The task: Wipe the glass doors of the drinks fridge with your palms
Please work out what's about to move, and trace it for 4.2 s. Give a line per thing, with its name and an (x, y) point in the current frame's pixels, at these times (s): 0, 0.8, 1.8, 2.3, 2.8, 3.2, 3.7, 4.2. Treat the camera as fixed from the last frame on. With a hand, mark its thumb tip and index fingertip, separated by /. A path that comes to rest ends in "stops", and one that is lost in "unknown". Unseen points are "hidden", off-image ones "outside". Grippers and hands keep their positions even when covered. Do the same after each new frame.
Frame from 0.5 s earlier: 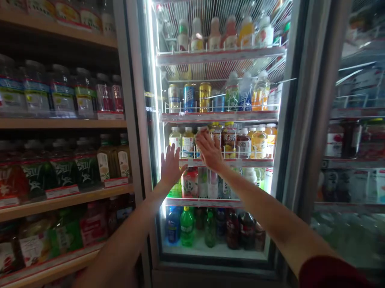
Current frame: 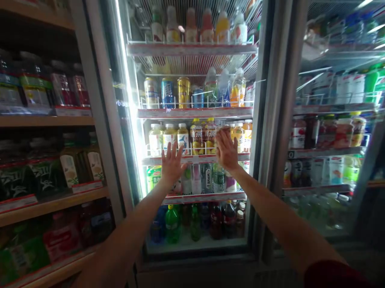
small wiping cloth: (222, 135) (206, 156) (164, 175) (154, 192) (181, 191) (195, 190) (217, 190) (242, 194)
left hand: (186, 162)/(183, 146) (180, 180)/(178, 165) (151, 215)/(148, 198) (143, 230)/(140, 212) (160, 232)/(157, 212) (174, 229)/(174, 208) (197, 225)/(198, 206) (217, 224)/(219, 205)
right hand: (219, 146)/(216, 135) (206, 167)/(201, 156) (162, 193)/(154, 184) (157, 208)/(147, 201) (183, 209)/(174, 200) (195, 207)/(187, 198) (215, 204)/(209, 194) (237, 204)/(233, 194)

